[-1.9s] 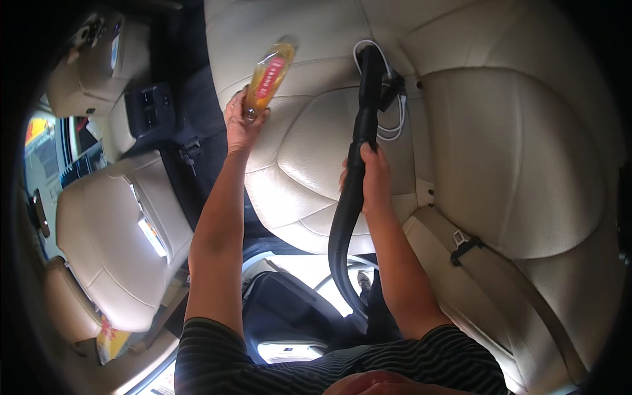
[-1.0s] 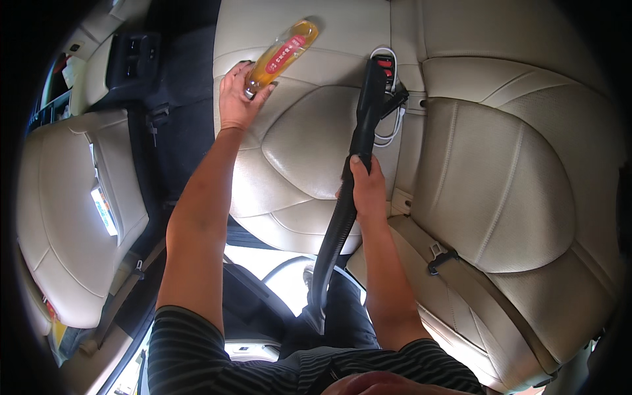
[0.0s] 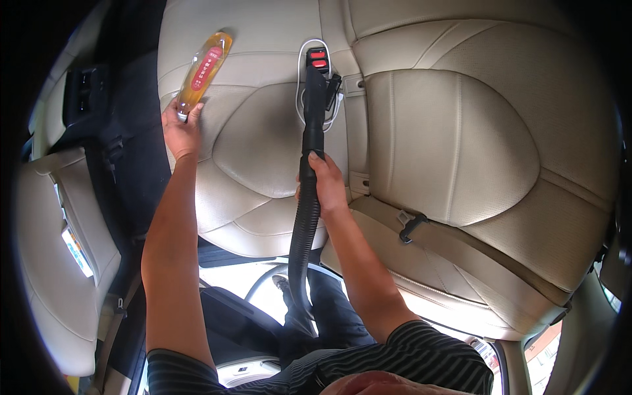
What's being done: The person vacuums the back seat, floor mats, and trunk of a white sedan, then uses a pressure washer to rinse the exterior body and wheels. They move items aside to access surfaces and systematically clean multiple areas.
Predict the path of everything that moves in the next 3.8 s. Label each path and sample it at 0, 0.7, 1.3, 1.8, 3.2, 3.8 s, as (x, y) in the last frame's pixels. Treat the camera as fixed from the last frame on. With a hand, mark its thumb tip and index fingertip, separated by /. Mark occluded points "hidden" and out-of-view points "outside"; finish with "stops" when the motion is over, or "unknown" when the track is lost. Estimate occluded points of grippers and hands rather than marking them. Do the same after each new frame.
black flat vacuum nozzle: (315, 107) (321, 206) (308, 131) (302, 120) (300, 133) (313, 208)
black ribbed vacuum hose: (303, 229) (300, 290) (296, 253) (300, 240) (291, 250) (292, 302)
black charger with white cable: (332, 92) (332, 92) (270, 50) (260, 58) (256, 56) (250, 65)
left hand: (202, 104)/(177, 99) (261, 105)/(234, 82) (252, 74)/(268, 59) (250, 79)/(257, 68) (245, 78)/(258, 66) (246, 79)/(253, 64)
right hand: (309, 150)/(304, 158) (300, 258)/(317, 247) (289, 193)/(309, 182) (290, 187)/(309, 176) (283, 179)/(297, 177) (287, 271)/(296, 265)

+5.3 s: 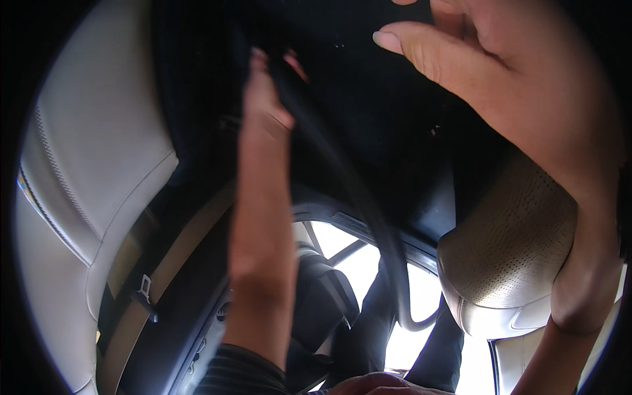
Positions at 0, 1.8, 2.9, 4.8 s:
black flat vacuum nozzle: (255, 35) (389, 41) hidden (402, 89)
black ribbed vacuum hose: (351, 183) (427, 252) (381, 176) (420, 261)
left hand: (254, 53)/(283, 53) (418, 111)/(388, 84) (221, 51)/(214, 53) (406, 217)/(374, 150)

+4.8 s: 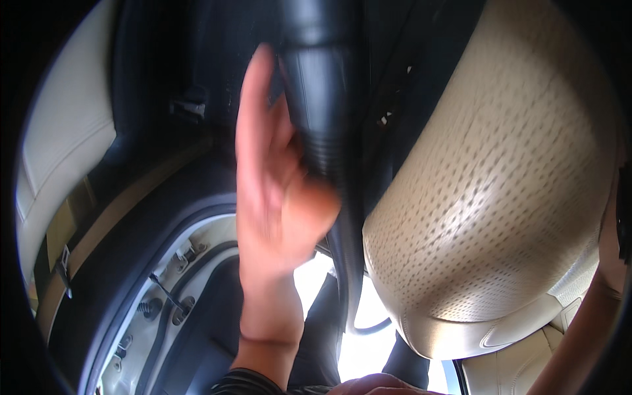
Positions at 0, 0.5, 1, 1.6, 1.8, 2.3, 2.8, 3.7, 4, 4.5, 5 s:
black flat vacuum nozzle: (318, 25) (197, 52) (192, 27) outside outside hidden hidden hidden hidden hidden (188, 259)
black ribbed vacuum hose: (348, 252) (275, 202) (259, 176) (251, 159) (247, 162) (151, 87) outside (111, 81) (266, 240) (322, 220) (308, 372)
left hand: (316, 177)/(293, 110) (204, 67)/(206, 79) (183, 39)/(191, 49) (193, 8)/(182, 22) (189, 16)/(176, 25) outside outside/(223, 2) (209, 12)/(204, 12) unknown

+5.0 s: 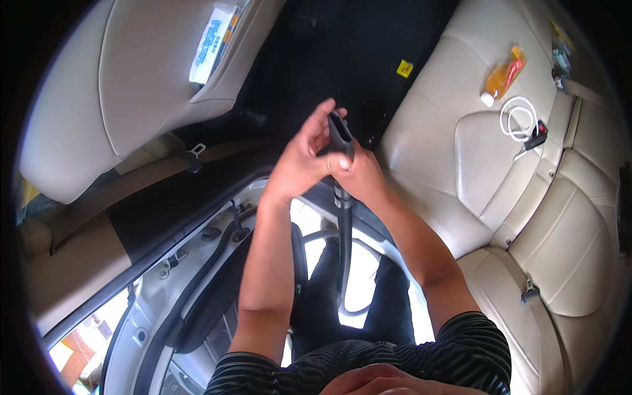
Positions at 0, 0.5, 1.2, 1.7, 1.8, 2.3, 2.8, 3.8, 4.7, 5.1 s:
black flat vacuum nozzle: (341, 143) (339, 203) (339, 241) (337, 223) (336, 228) (350, 245) (348, 283) (355, 290) (365, 262) (359, 239)
black ribbed vacuum hose: (345, 242) (335, 297) (349, 323) (350, 334) (349, 338) (352, 334) (343, 332) (353, 321) (359, 317) (370, 316)
left hand: (348, 162)/(327, 100) (356, 195)/(362, 173) (343, 207)/(341, 210) (333, 205)/(340, 202) (333, 210)/(342, 207) (341, 222)/(348, 225) (356, 289)/(356, 280) (356, 283)/(363, 290) (369, 317)/(368, 302) (372, 325)/(372, 310)
right hand: (330, 158)/(339, 145) (314, 256)/(318, 248) (331, 298)/(347, 296) (350, 324)/(364, 304) (347, 327)/(361, 306) (337, 315)/(345, 295) (339, 315)/(348, 301) (380, 296)/(375, 296) (368, 285)/(377, 276) (364, 254)/(365, 245)

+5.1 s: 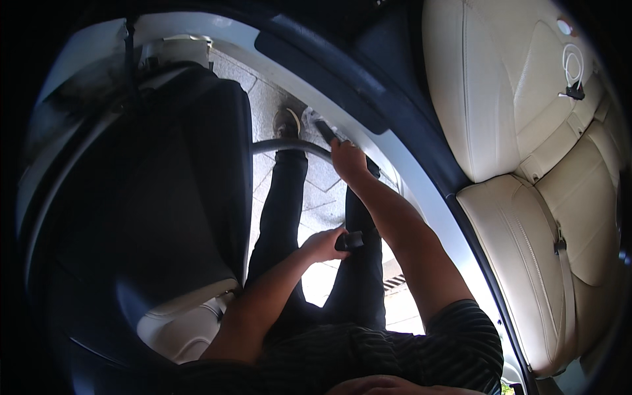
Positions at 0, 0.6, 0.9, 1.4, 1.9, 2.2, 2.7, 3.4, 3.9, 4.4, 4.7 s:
black flat vacuum nozzle: (329, 135) (334, 151) (312, 150) (312, 180) (357, 223) (403, 215) (476, 204) (472, 211) (448, 205) (456, 212) (467, 216)
black ribbed vacuum hose: (342, 244) (339, 248) (341, 247) (337, 246) (329, 245) (331, 241) (367, 304) (394, 324) (396, 299) (402, 296) (417, 286)
left hand: (347, 257)/(344, 234) (343, 262)/(339, 241) (346, 263)/(341, 241) (339, 260)/(333, 239) (335, 257)/(331, 237) (340, 257)/(334, 234) (372, 325)/(389, 280) (389, 346)/(412, 298) (392, 324)/(409, 277) (397, 316)/(417, 271) (405, 311)/(426, 265)
right hand: (335, 157)/(337, 145) (335, 172)/(333, 162) (340, 169)/(342, 164) (341, 204)/(338, 180) (357, 233)/(366, 205) (365, 239)/(373, 211) (495, 214)/(448, 197) (451, 265)/(405, 219) (421, 251)/(387, 216) (438, 244)/(406, 227) (449, 234)/(416, 228)

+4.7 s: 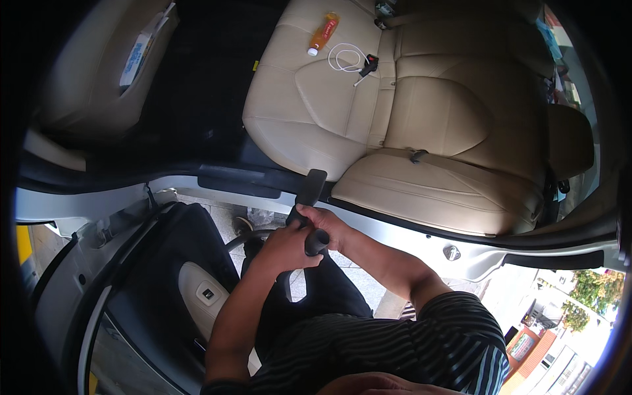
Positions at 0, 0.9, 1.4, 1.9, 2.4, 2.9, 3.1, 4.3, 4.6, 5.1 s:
black flat vacuum nozzle: (307, 196) (311, 196) (311, 193) (309, 189) (301, 177) (307, 179) (325, 168) (301, 179) (291, 163) (232, 159)
black ribbed vacuum hose: (314, 244) (325, 248) (325, 239) (314, 248) (316, 229) (312, 234) (300, 258) (282, 245) (281, 264) (255, 260)
crumpled clear plastic wrapper: hidden hidden hidden hidden hidden hidden (294, 217) (256, 205) hidden hidden
left hand: (318, 260)/(312, 231) (321, 265)/(315, 237) (317, 257)/(314, 235) (310, 261)/(307, 228) (315, 247)/(303, 226) (314, 252)/(302, 224) (303, 274)/(291, 239) (298, 242)/(289, 234) (284, 218)/(283, 213) (234, 206)/(245, 213)
right hand: (298, 207)/(293, 218) (315, 198)/(304, 211) (311, 196)/(305, 205) (315, 187)/(303, 200) (302, 196)/(298, 201) (309, 189)/(298, 198) (327, 163)/(313, 175) (289, 219)/(288, 207) (302, 186)/(301, 179) (349, 145)/(346, 136)

